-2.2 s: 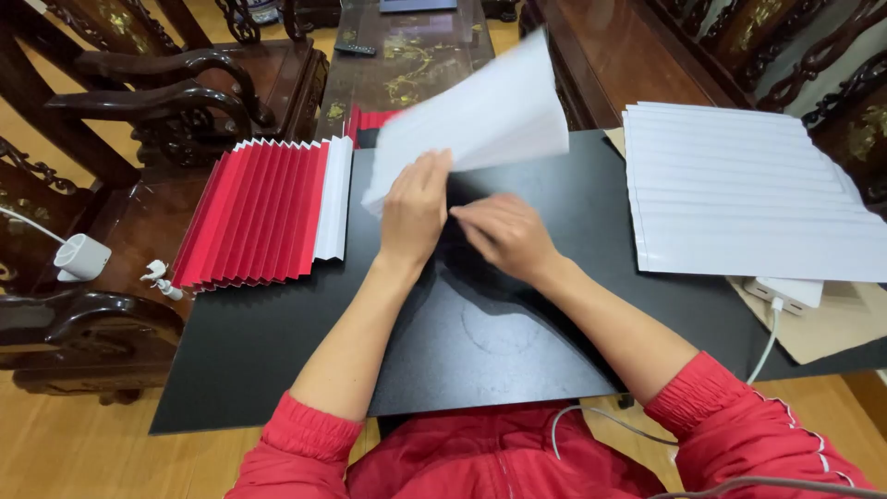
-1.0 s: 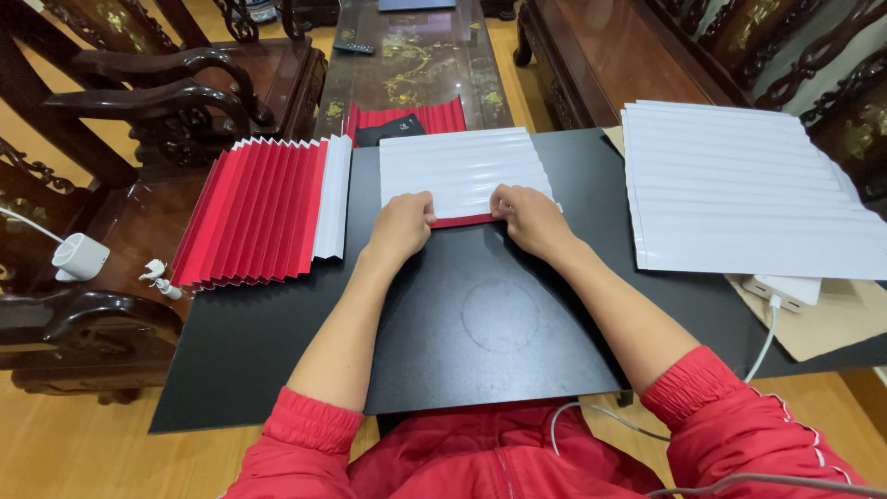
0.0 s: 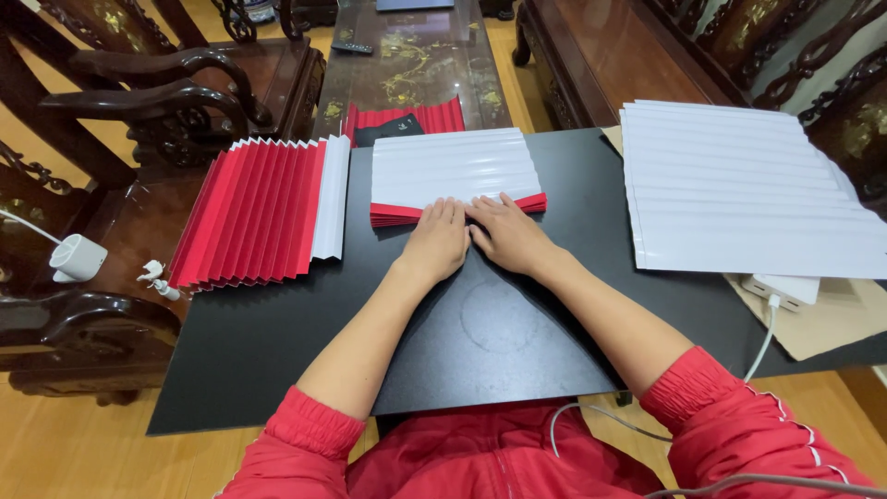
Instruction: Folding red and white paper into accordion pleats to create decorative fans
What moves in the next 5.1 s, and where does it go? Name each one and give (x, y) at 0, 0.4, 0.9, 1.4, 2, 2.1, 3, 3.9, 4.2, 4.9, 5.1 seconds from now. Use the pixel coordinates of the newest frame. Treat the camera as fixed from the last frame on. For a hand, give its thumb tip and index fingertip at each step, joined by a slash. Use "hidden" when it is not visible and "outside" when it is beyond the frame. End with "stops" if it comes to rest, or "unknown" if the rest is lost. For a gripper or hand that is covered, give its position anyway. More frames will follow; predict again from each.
red and white partly pleated paper sheet: (456, 176) (455, 176) (456, 176) (455, 176) (456, 176) (456, 176) (464, 173) (472, 171) (479, 169) (463, 179) (462, 175)
left hand: (466, 231)/(458, 207) (456, 225)/(421, 204) (432, 217)/(394, 205) (452, 220)/(450, 205) (457, 222)/(446, 203) (447, 222)/(436, 204) (458, 211)/(469, 195) (435, 211)/(438, 216) (421, 208)/(426, 213) (468, 231)/(467, 207) (452, 220)/(457, 216)
right hand: (470, 229)/(460, 211) (471, 229)/(462, 212) (471, 228)/(461, 212) (470, 230)/(461, 213) (480, 216)/(508, 193) (487, 215)/(516, 188) (478, 212)/(479, 198) (491, 205)/(482, 203) (498, 201)/(487, 197) (483, 215)/(476, 218) (487, 212)/(479, 208)

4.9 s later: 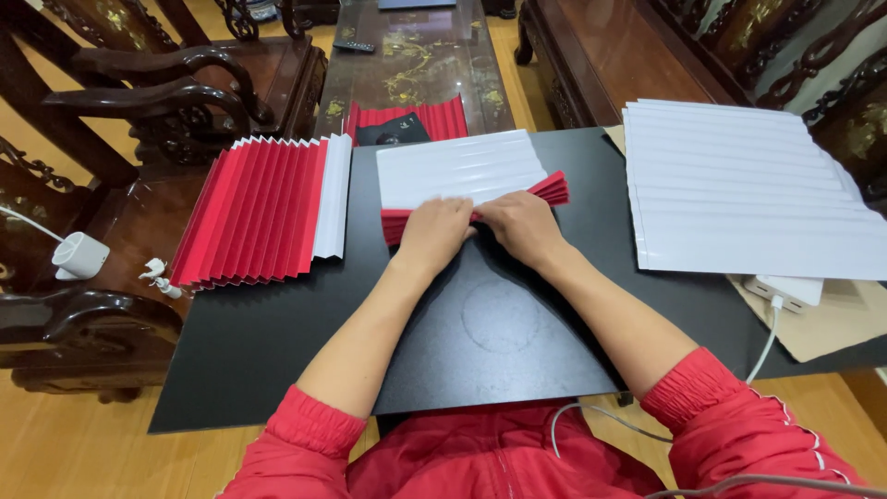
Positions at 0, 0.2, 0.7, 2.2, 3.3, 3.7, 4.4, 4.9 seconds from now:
red and white partly pleated paper sheet: (464, 179) (463, 175) (444, 174) (448, 79) (461, 179) stops
left hand: (469, 231)/(468, 207) (453, 220)/(459, 216) (439, 216)/(445, 221) (440, 176)/(436, 151) (433, 226)/(423, 225) (436, 215)/(433, 212) (467, 225)/(454, 198) (437, 218)/(395, 205)
right hand: (484, 215)/(478, 218) (489, 211)/(480, 207) (522, 197)/(511, 199) (455, 228)/(450, 203) (502, 215)/(507, 215) (508, 208)/(498, 207) (472, 230)/(468, 202) (472, 231)/(468, 203)

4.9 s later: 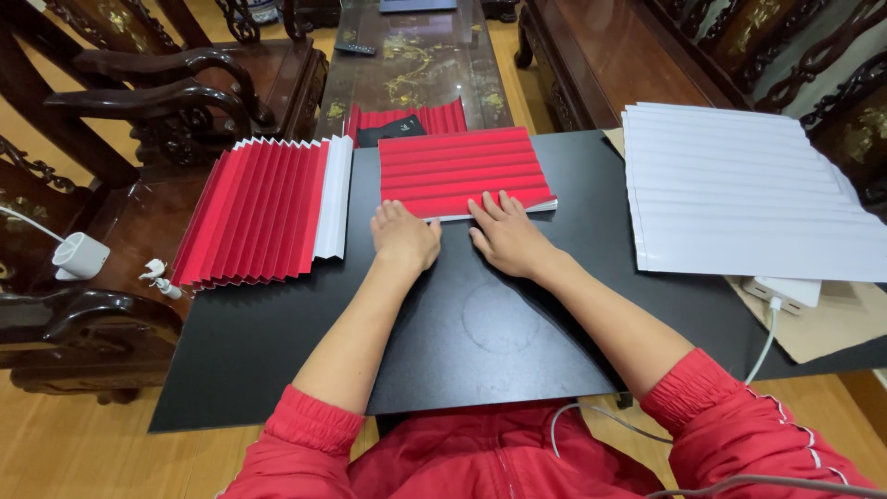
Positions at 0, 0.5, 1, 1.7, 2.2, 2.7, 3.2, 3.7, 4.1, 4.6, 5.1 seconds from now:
red and white partly pleated paper sheet: (463, 175) (464, 176) (462, 176) (461, 180) (463, 181) (476, 173) (470, 178) (447, 176) (451, 180) (474, 150) (465, 84)
left hand: (438, 219)/(395, 205) (465, 224)/(467, 205) (455, 220)/(455, 215) (459, 210)/(469, 200) (456, 213)/(459, 211) (412, 205)/(416, 212) (473, 224)/(461, 181) (432, 213)/(440, 215) (439, 217)/(447, 218) (404, 184)/(357, 158) (435, 175)/(423, 133)
right hand: (472, 232)/(469, 204) (471, 233)/(473, 204) (508, 213)/(547, 193) (488, 204)/(481, 202) (480, 210)/(473, 209) (493, 201)/(486, 201) (490, 209)/(485, 216) (529, 206)/(515, 203) (497, 218)/(480, 203) (525, 183)/(509, 174) (452, 236)/(444, 207)

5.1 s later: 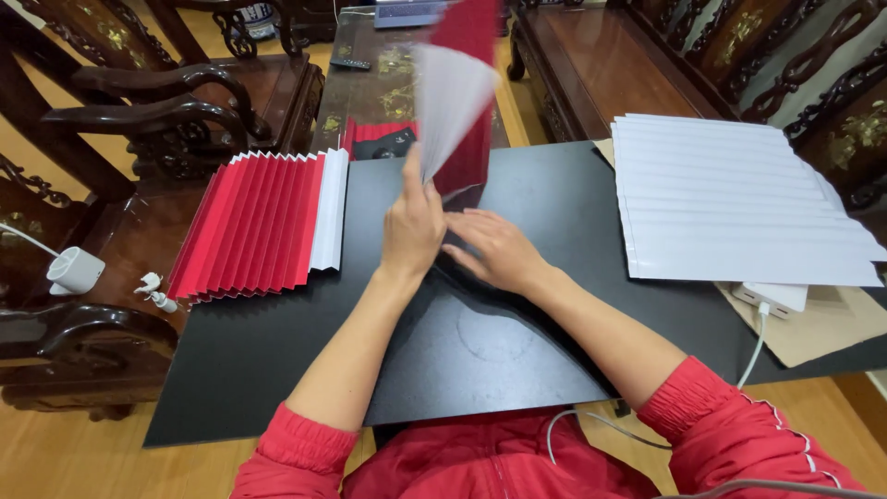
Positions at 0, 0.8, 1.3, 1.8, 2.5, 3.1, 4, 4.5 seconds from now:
red and white partly pleated paper sheet: (456, 100) (458, 193) (457, 194) (456, 192) (450, 189) (450, 189) (466, 189) (471, 190)
left hand: (428, 188)/(416, 148) (442, 235)/(447, 230) (427, 243)/(414, 237) (419, 228)/(413, 233) (430, 231)/(441, 225) (418, 217)/(399, 201) (452, 232)/(459, 226) (455, 228)/(457, 221)
right hand: (446, 247)/(437, 219) (480, 235)/(472, 226) (494, 230)/(500, 226) (499, 224)/(493, 222) (463, 246)/(462, 218) (464, 242)/(462, 214) (475, 227)/(496, 203) (486, 222)/(483, 218)

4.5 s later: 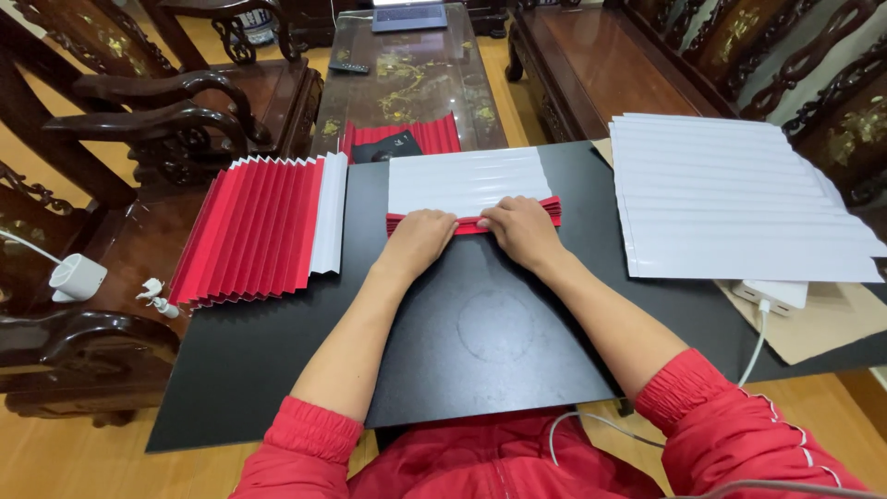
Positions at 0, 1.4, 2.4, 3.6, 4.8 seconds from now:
red and white partly pleated paper sheet: (470, 190) (475, 186) (447, 189) (479, 183) (364, 83)
left hand: (455, 227)/(456, 220) (408, 202)/(411, 208) (444, 211)/(444, 216) (390, 204)/(394, 213) (401, 173)/(401, 152)
right hand: (485, 221)/(482, 217) (497, 208)/(488, 205) (500, 203)/(491, 208) (502, 203)/(491, 202) (469, 225)/(466, 222)

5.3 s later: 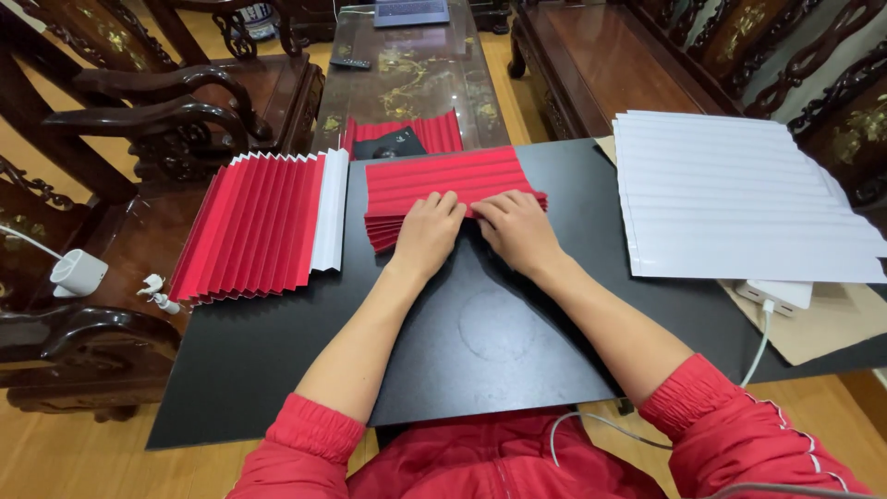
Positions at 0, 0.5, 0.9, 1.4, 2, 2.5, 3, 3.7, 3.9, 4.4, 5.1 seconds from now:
left hand: (458, 215)/(456, 216) (452, 233)/(450, 224) (430, 230)/(423, 228) (428, 221)/(432, 221) (452, 229)/(457, 231) (468, 237)/(462, 210) (463, 236)/(441, 211) (444, 233)/(402, 184) (466, 236)/(455, 211) (453, 235)/(453, 213) (461, 237)/(466, 208)
right hand: (482, 220)/(476, 208) (488, 228)/(490, 222) (504, 221)/(512, 223) (498, 217)/(487, 212) (471, 238)/(464, 213) (472, 238)/(463, 211) (471, 238)/(464, 211) (473, 237)/(464, 211) (470, 238)/(464, 210) (486, 219)/(519, 197) (489, 218)/(480, 216)

